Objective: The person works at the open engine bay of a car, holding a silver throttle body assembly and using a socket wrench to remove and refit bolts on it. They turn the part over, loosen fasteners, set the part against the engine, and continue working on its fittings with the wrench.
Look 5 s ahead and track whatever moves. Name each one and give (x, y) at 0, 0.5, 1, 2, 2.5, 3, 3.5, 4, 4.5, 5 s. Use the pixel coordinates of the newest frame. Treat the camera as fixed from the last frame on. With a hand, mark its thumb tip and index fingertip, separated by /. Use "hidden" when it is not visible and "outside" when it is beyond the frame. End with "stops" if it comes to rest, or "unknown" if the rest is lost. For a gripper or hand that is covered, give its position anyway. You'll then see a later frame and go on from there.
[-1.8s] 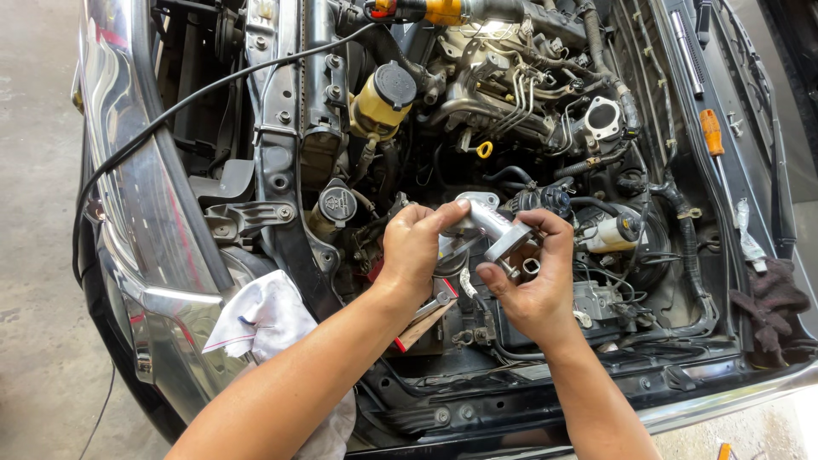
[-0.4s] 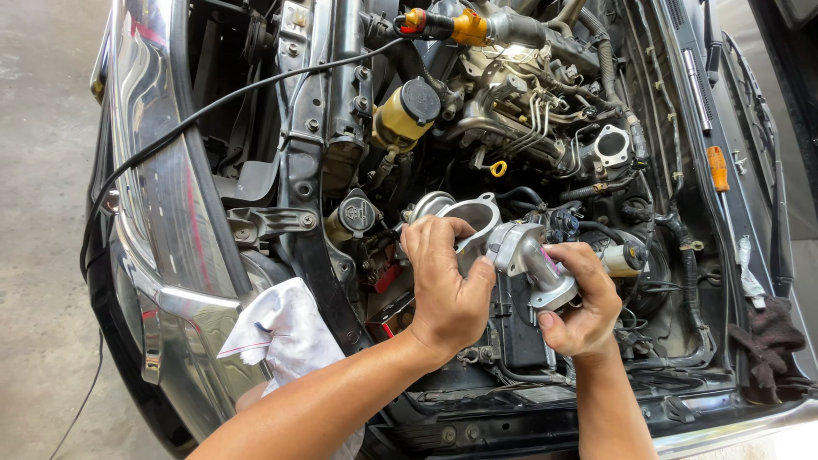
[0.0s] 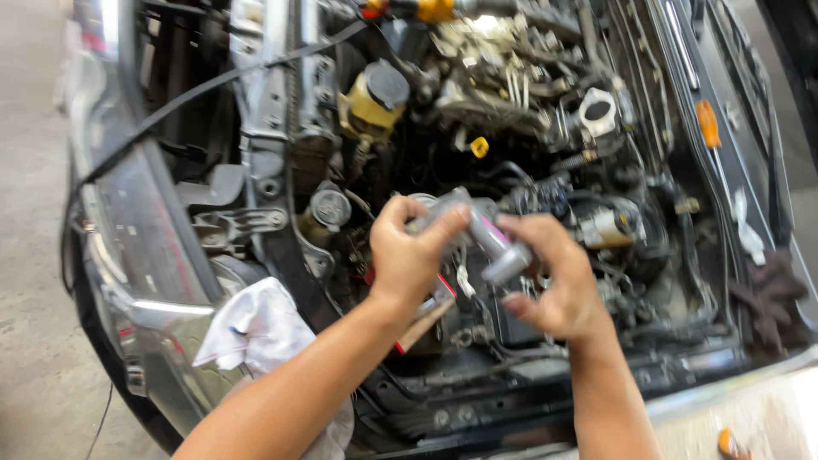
silver throttle body assembly: (468, 233) (487, 253) (490, 261) (515, 286) (515, 287) (506, 281) (511, 281) (508, 276) (509, 270) (500, 271)
small metal bolt: hidden hidden hidden (558, 264) (554, 269) (543, 261) (535, 254) (532, 249) (532, 243) hidden
small metal bolt: hidden hidden hidden hidden hidden hidden hidden hidden (597, 269) (514, 275)
left hand: (471, 217)/(444, 226) (472, 218)/(458, 234) (478, 225)/(481, 232) (509, 250)/(485, 264) (509, 253)/(487, 265) (500, 247)/(471, 263) (498, 245)/(474, 261) (494, 240)/(469, 255) (494, 240)/(471, 255) (500, 244)/(472, 259)
right hand: (518, 303)/(525, 228) (565, 280)/(555, 274) (551, 297)/(549, 289) (571, 269)/(580, 257) (569, 276)/(564, 259) (530, 260)/(547, 254) (559, 259)/(561, 256) (565, 304)/(560, 303) (607, 266)/(614, 255) (527, 272)/(537, 266)

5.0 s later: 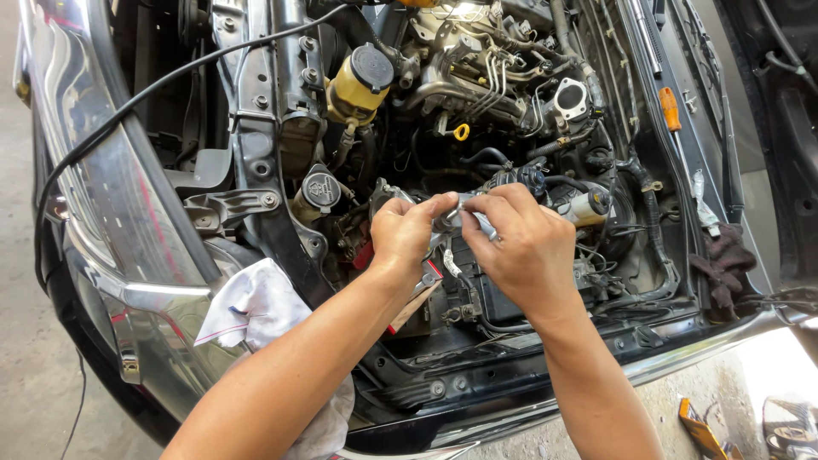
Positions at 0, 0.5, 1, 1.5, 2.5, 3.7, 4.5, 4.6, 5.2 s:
silver throttle body assembly: (450, 224) (441, 228) (458, 216) (446, 216) (438, 218) (433, 216) (430, 216) (429, 210) (421, 223)
chrome deep socket: hidden hidden (507, 190) (457, 186) (463, 197) (456, 199) (450, 194) stops
left hand: (448, 196)/(423, 214) (444, 193)/(419, 212) (445, 188)/(419, 210) (439, 183)/(424, 200) (447, 185)/(420, 207) (436, 186)/(412, 204) (434, 180)/(410, 201) (435, 178)/(409, 200) (428, 181)/(405, 200)
right hand: (465, 210)/(473, 203) (452, 219)/(451, 202) (499, 181)/(483, 154) (457, 190)/(456, 169) (455, 204)/(464, 184) (455, 205)/(473, 188) (448, 201)/(458, 182) (445, 191)/(481, 185) (444, 210)/(456, 176)

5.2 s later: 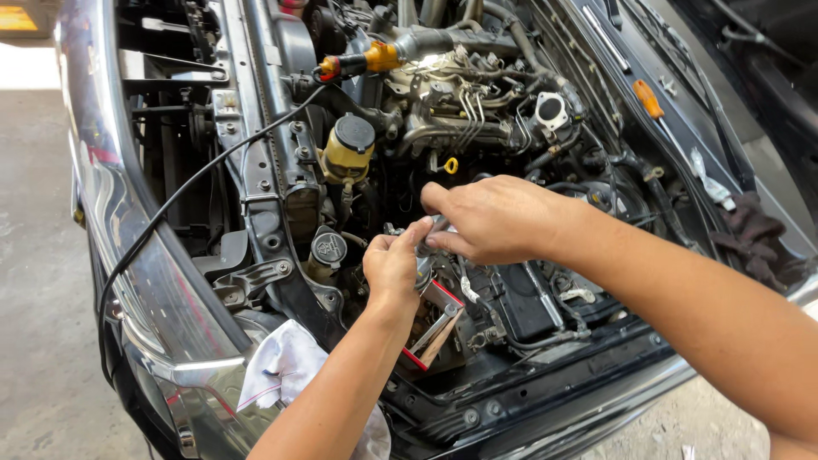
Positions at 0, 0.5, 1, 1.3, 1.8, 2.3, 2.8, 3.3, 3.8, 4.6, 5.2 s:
silver throttle body assembly: (426, 259) (424, 266) (424, 265) (424, 262) (424, 262) (422, 258) (422, 253) (420, 261) (423, 259) (443, 243) (445, 244)
chrome deep socket: (438, 225) (437, 225) (434, 222) (437, 225) (435, 228) (431, 219) (431, 222) (431, 226) (431, 230) (469, 190) (466, 199)
right hand: (435, 246)/(441, 213) (428, 243)/(461, 221) (429, 232)/(460, 219) (432, 245)/(450, 211) (430, 247)/(454, 220) (425, 237)/(452, 218) (419, 237)/(450, 217) (420, 238)/(450, 219) (430, 246)/(433, 225) (475, 192)/(471, 177) (458, 214)/(471, 183)

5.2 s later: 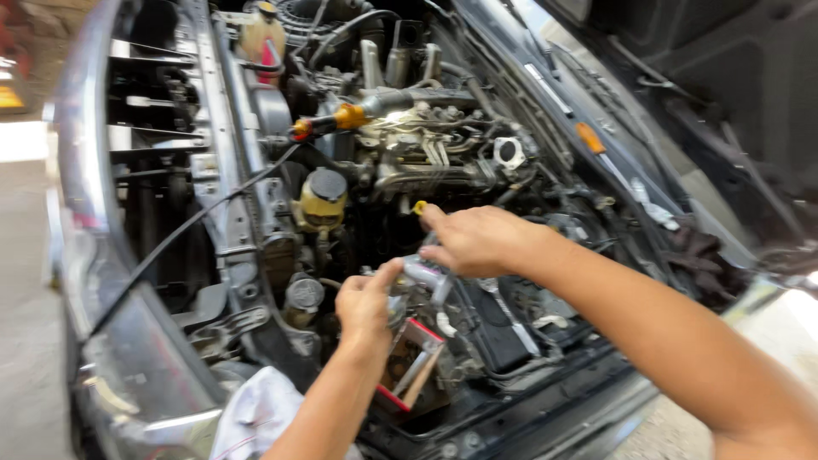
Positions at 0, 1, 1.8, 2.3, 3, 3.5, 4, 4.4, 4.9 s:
silver throttle body assembly: (415, 284) (403, 279) (400, 258) (394, 264) (386, 271) (391, 278) (384, 287) stops
chrome deep socket: (429, 240) hidden (408, 220) (405, 223) (401, 227) (407, 237) hidden hidden hidden
left hand: (390, 262)/(378, 279) (385, 247)/(369, 269) (380, 239)/(363, 265) (283, 232)/(272, 259) (371, 251)/(359, 270) (370, 254)/(358, 273) (373, 303)/(369, 263) (374, 262)/(370, 262) (377, 282)/(360, 265)
right hand: (423, 255)/(433, 225) (413, 246)/(422, 227) (393, 228)/(393, 199) unknown

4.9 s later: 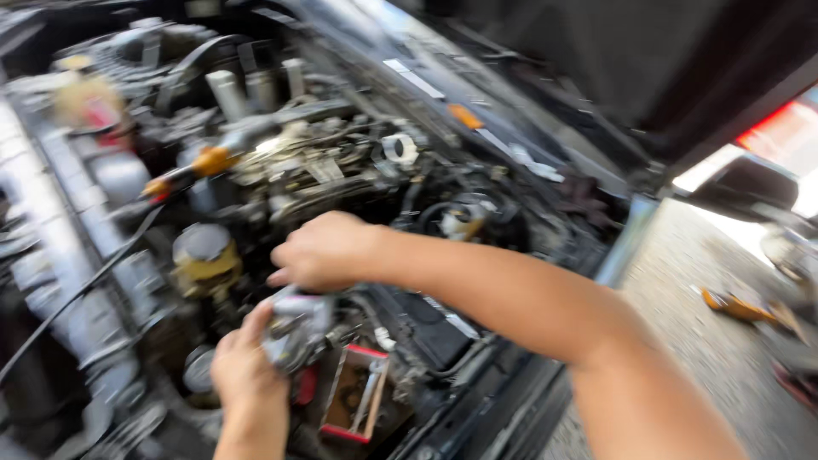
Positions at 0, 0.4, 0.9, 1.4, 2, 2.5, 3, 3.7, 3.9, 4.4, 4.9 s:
silver throttle body assembly: (298, 330) (299, 317) (298, 311) (291, 306) (289, 305) (295, 304) (300, 297) (298, 330) (294, 348) (303, 343) (315, 369)
chrome deep socket: hidden (289, 273) (286, 266) hidden hidden (283, 265) hidden hidden hidden hidden (288, 317)
small metal bolt: (276, 326) (281, 321) hidden hidden hidden hidden hidden hidden hidden hidden (285, 376)
left hand: (284, 329)/(260, 318) (265, 298)/(260, 322) (261, 275)/(257, 311) (251, 268)/(247, 301) (254, 278)/(246, 312) (258, 282)/(252, 314) (268, 274)/(254, 312) (273, 296)/(271, 315) (276, 297)/(269, 319) (277, 293)/(273, 316) (264, 287)/(300, 310)
right hand: (281, 287)/(304, 270) (285, 285)/(292, 257) (285, 277)/(287, 248) (275, 272)/(289, 247) (277, 265)/(298, 248) (284, 274)/(273, 250) (277, 268)/(288, 255) (294, 312)/(265, 317) (298, 324)/(284, 321) (287, 307)/(287, 296) (299, 325)/(289, 307)

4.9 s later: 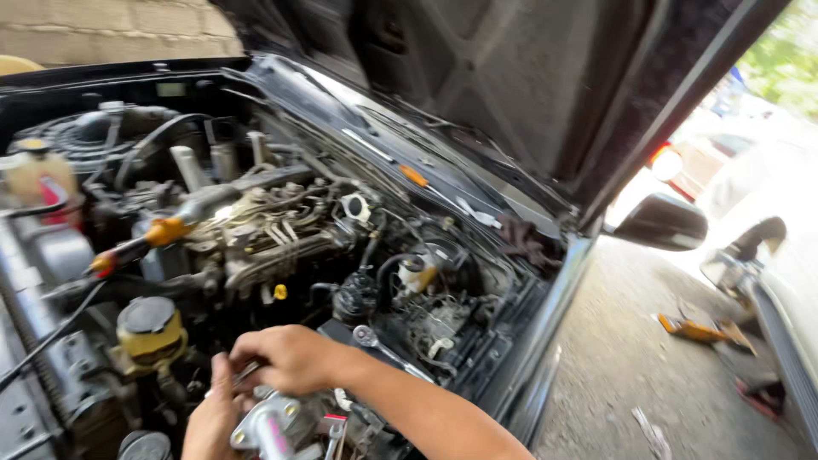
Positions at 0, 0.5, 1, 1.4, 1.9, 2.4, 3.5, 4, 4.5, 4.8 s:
silver throttle body assembly: (271, 428) (265, 404) (272, 399) (287, 410) (299, 410) (296, 418) (289, 420) (271, 422) stops
chrome ratchet wrench: (394, 362) (394, 362) (349, 295) (291, 340) (286, 338) (276, 346) (273, 367) (238, 365) (243, 366) (228, 364)
chrome deep socket: (243, 374) (218, 362) (222, 351) (251, 350) (270, 340) (268, 343) (270, 371) (246, 372) (253, 374) (242, 373)
small metal bolt: (290, 410) (291, 398) (292, 386) (309, 413) (314, 423) (316, 423) hidden (298, 424) (301, 422) (296, 416)
small metal bolt: (239, 438) (242, 426) (246, 414) (258, 433) (266, 431) (265, 430) hidden (250, 439) stops
left hand: (218, 346)/(255, 367) (192, 351)/(218, 375) (194, 344)/(224, 368) (221, 347)/(247, 373) (241, 336)/(266, 368) (240, 332)/(263, 370) (245, 359)/(282, 381) (225, 353)/(261, 378) (238, 357)/(267, 374) (227, 355)/(259, 372)
right hand: (253, 380)/(243, 363) (350, 332)/(365, 314) (340, 308)/(349, 293) (307, 328)/(270, 326) (303, 326)/(278, 330) (295, 332)/(272, 323) (319, 379)/(269, 347) (288, 372)/(225, 350) (291, 365)/(229, 357) (280, 365)/(220, 353)

